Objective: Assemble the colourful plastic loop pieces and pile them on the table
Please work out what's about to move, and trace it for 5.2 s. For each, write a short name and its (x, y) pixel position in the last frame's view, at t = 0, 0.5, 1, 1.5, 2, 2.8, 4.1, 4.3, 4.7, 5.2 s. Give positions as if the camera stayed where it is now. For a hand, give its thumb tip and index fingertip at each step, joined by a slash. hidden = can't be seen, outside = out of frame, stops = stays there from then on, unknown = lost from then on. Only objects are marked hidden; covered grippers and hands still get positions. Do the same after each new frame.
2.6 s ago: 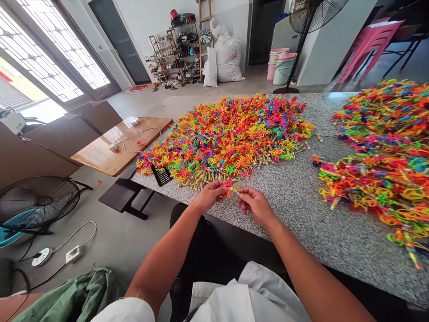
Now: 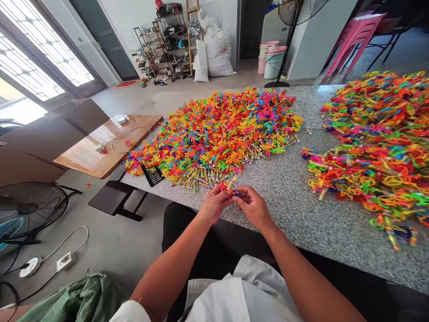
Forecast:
red, orange and blue plastic loop piece: (231, 191) (233, 193) (235, 196) (234, 206) (242, 220) (245, 217) (283, 199) hidden hidden hidden
small patterned tube: (232, 182) (233, 183) (233, 185) (242, 209) (252, 236) (249, 236) (274, 188) hidden hidden hidden
left hand: (232, 192)/(228, 189) (233, 193)/(229, 189) (235, 195)/(229, 193) (238, 210)/(234, 205) (241, 227)/(241, 225) (240, 225)/(246, 221) (230, 195)/(226, 189) (209, 184)/(209, 182) (230, 188)/(226, 183) (228, 170)/(227, 166)
right hand: (234, 198)/(234, 191) (236, 199)/(234, 189) (235, 201)/(233, 191) (242, 210)/(242, 203) (254, 219)/(247, 208) (253, 214)/(249, 210) (290, 191)/(291, 193) unknown

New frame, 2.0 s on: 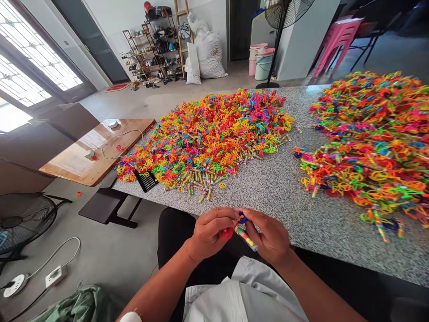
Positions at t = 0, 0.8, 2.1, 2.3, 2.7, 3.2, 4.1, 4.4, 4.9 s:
red, orange and blue plastic loop piece: (237, 224) (240, 220) (277, 199) hidden hidden hidden hidden hidden hidden
small patterned tube: (247, 240) (245, 240) (268, 188) hidden hidden hidden hidden hidden hidden
green and orange plastic loop piece: hidden hidden hidden hidden hidden hidden (217, 167) (237, 185) (239, 191)
small patterned tube: hidden hidden hidden hidden hidden (241, 186) (252, 192) (245, 192) (248, 196)
left hand: (236, 231)/(236, 228) (235, 228)/(241, 224) (225, 198)/(221, 191) (204, 187)/(204, 185) (226, 190)/(221, 185) (223, 172)/(222, 168) (222, 172)/(220, 170) (236, 187)/(236, 185) (239, 192)/(231, 188)
right hand: (249, 221)/(241, 212) (248, 217)/(243, 213) (284, 191)/(285, 192) unknown

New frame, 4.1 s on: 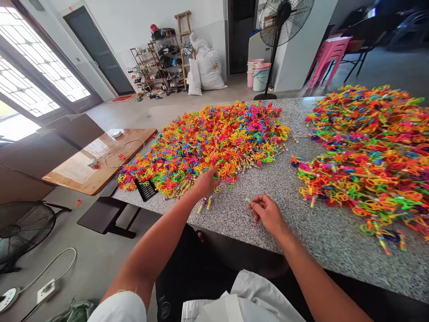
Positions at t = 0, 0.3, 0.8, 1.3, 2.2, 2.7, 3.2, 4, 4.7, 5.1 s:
green and orange plastic loop piece: (216, 176) (235, 195) (237, 201) (241, 203) hidden hidden hidden hidden hidden hidden
pink and orange plastic loop piece: hidden hidden hidden hidden (223, 182) (197, 193) (195, 198) (215, 202) (231, 204) hidden
small patterned tube: hidden hidden hidden hidden hidden hidden (217, 185) (224, 200) (239, 204) hidden
left hand: (221, 182)/(219, 179) (234, 197)/(234, 195) (237, 202)/(230, 197) (238, 204)/(234, 202) (222, 184)/(221, 181) (202, 193)/(201, 194) (200, 197)/(195, 197) (216, 202)/(214, 206) (227, 203)/(226, 204) (226, 176)/(219, 176)
right hand: (250, 202)/(253, 203) (242, 203)/(243, 201) (246, 205)/(245, 205) (247, 208)/(246, 210) (236, 187)/(235, 185) (219, 185)/(220, 185) (217, 185)/(221, 186) (226, 199)/(225, 199) (242, 203)/(240, 201) (278, 182)/(276, 181)

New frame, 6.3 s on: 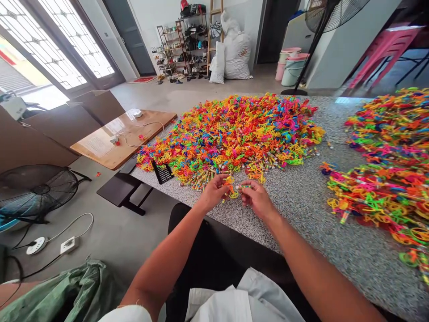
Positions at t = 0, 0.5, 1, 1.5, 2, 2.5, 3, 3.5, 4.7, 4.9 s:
orange, yellow and green plastic loop piece: (231, 187) (245, 198) (254, 192) (260, 202) (259, 203) (272, 212) hidden hidden hidden hidden
small patterned tube: (241, 187) (255, 197) (275, 198) (274, 203) (271, 206) (284, 217) hidden hidden hidden hidden
yellow plastic loop piece: hidden hidden hidden hidden hidden (258, 177) (260, 180) (249, 184) (259, 190) (261, 190)
small patterned tube: hidden hidden hidden hidden hidden hidden hidden (268, 172) (261, 197) (262, 198)
left hand: (233, 187)/(230, 177) (247, 197)/(245, 186) (257, 194)/(253, 181) (261, 201)/(259, 184) (257, 202)/(257, 184) (272, 208)/(268, 190) (255, 183)/(254, 177) (247, 187)/(244, 184) (255, 187)/(256, 189) (256, 188)/(258, 192)
right hand: (242, 187)/(242, 185) (253, 197)/(252, 195) (272, 199)/(272, 197) (270, 201)/(270, 200) (267, 205)/(264, 203) (282, 218)/(278, 213) (294, 179)/(291, 180) (266, 173)/(269, 174) (265, 195)/(264, 194) (265, 196)/(266, 192)

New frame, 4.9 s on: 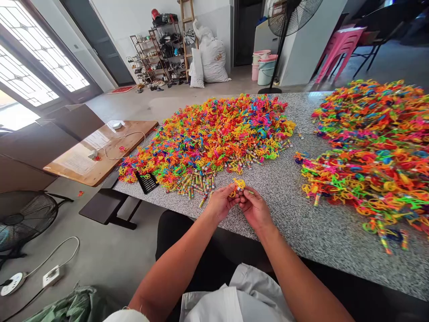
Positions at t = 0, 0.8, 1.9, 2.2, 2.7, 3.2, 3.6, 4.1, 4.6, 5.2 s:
small patterned tube: (242, 193) (251, 196) hidden hidden hidden hidden hidden hidden hidden hidden
yellow and pink plastic loop piece: hidden hidden (232, 175) (242, 183) (241, 189) (242, 190) (298, 174) hidden hidden hidden
small patterned tube: hidden hidden (248, 180) (248, 186) (248, 190) (250, 192) hidden hidden hidden hidden
small patterned tube: hidden hidden hidden hidden hidden hidden hidden (249, 167) (235, 179) (240, 185)
left hand: (236, 184)/(238, 188) (245, 189)/(247, 193) (231, 176)/(228, 178) (241, 184)/(239, 185) (242, 186)/(240, 188) (242, 187)/(238, 191) (236, 171)/(236, 172) (235, 176)/(236, 167) (217, 170)/(216, 163) (218, 178)/(222, 171)
right hand: (244, 191)/(245, 187) (252, 195)/(252, 191) (247, 178)/(248, 179) (248, 187)/(249, 186) (249, 190)/(249, 189) (247, 192)/(246, 190) (305, 177)/(306, 178) (247, 169)/(248, 166) (241, 183)/(241, 181) (241, 189)/(242, 191)

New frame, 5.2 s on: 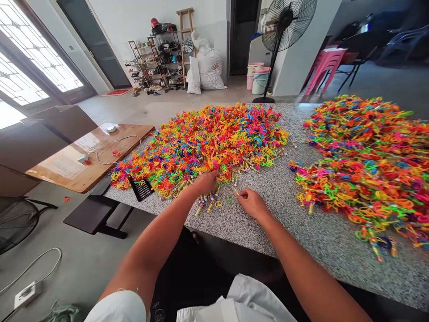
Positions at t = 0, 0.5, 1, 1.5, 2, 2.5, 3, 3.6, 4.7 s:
yellow and green plastic loop piece: hidden (228, 183) (235, 193) (237, 196) (251, 194) hidden hidden hidden hidden
small patterned tube: (238, 192) (239, 195) (243, 196) (245, 199) (262, 201) hidden hidden hidden hidden
small patterned tube: hidden hidden hidden hidden hidden (252, 182) (245, 191) (249, 199) (247, 197)
left hand: (216, 186)/(220, 178) (224, 189)/(226, 178) (237, 194)/(232, 194) (237, 196)/(233, 199) (247, 192)/(243, 191) (224, 178)/(226, 176) (221, 176)/(225, 173) (219, 180)/(217, 174) (237, 192)/(241, 198)
right hand: (239, 196)/(240, 198) (241, 196)/(243, 196) (244, 199)/(244, 197) (245, 200)/(244, 198) (261, 198)/(262, 196) (248, 181)/(249, 183) (247, 195)/(248, 195) (247, 200)/(248, 199) (247, 199)/(246, 197)

